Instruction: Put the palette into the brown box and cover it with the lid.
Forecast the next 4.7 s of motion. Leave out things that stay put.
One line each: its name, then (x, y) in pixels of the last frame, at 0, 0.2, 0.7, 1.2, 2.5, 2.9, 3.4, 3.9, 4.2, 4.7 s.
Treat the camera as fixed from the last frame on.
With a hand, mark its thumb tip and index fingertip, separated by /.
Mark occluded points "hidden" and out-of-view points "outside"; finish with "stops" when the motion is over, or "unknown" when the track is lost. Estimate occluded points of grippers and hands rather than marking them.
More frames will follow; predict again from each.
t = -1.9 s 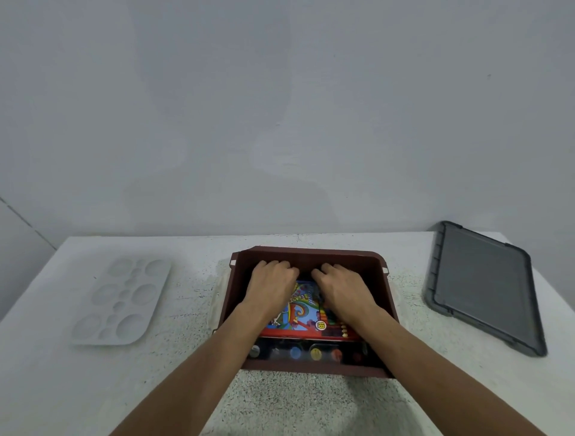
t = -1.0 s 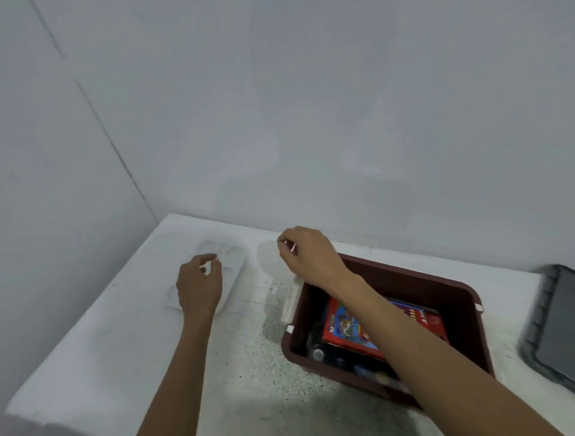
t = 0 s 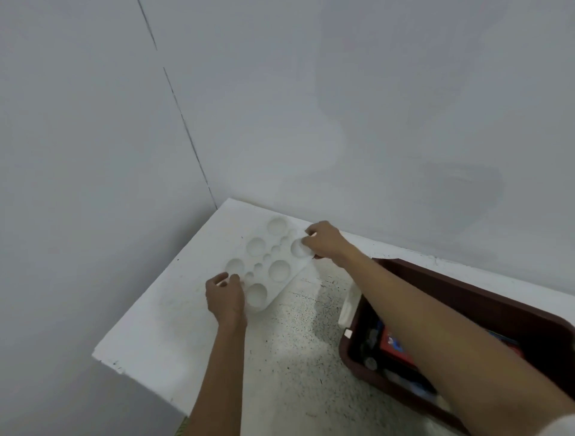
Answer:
white paint palette: (268, 260) (307, 232) (506, 321) (468, 359) (472, 369) stops
gray plastic lid: outside outside outside outside outside outside outside outside (542, 297) (526, 263)
left hand: (234, 277)/(226, 275) (259, 247)/(251, 239) (419, 278)/(430, 272) (406, 351)/(435, 335) outside outside outside (543, 256)/(549, 244) (427, 234)/(434, 239) (391, 220)/(390, 195)
right hand: (308, 241)/(307, 247) (354, 215)/(352, 228) (574, 347)/(565, 316) (527, 422)/(507, 380) outside outside outside outside outside outside

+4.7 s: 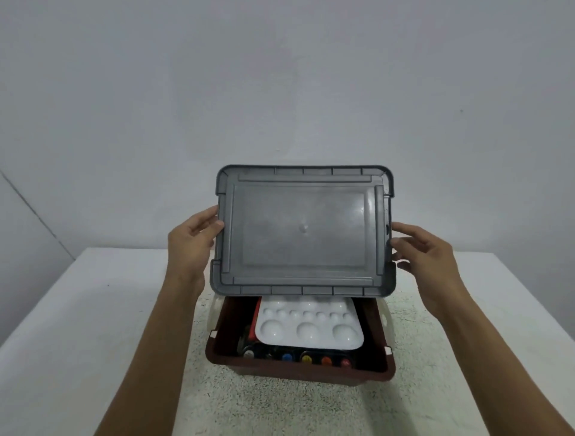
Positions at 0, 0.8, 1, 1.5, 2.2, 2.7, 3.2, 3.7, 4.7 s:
gray plastic lid: (304, 230) (311, 232) (305, 289) (299, 315) stops
left hand: (221, 224)/(217, 205) (195, 229)/(215, 223) (203, 250)/(218, 266) (233, 297)/(231, 282) (316, 287)/(310, 255) (327, 296)/(325, 261) (327, 296)/(324, 260) (295, 292)/(269, 246) (231, 264)/(228, 248)
right hand: (394, 241)/(388, 224) (412, 248)/(399, 240) (401, 270)/(388, 276) (367, 319)/(362, 309) (368, 315)/(374, 290) (360, 315)/(379, 316) (361, 316)/(374, 308) (359, 317)/(374, 285) (278, 285)/(295, 254)

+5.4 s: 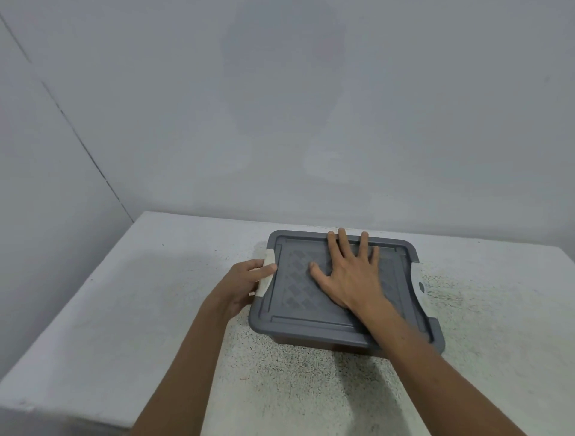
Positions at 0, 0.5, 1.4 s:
gray plastic lid: (343, 289) (343, 289) (338, 250)
brown plastic box: (325, 346) (325, 346) (331, 304)
left hand: (275, 266)/(279, 268) (272, 264)/(262, 251) (325, 272)/(309, 244)
right hand: (311, 262)/(332, 230) (312, 264)/(327, 235) (342, 284)/(353, 255)

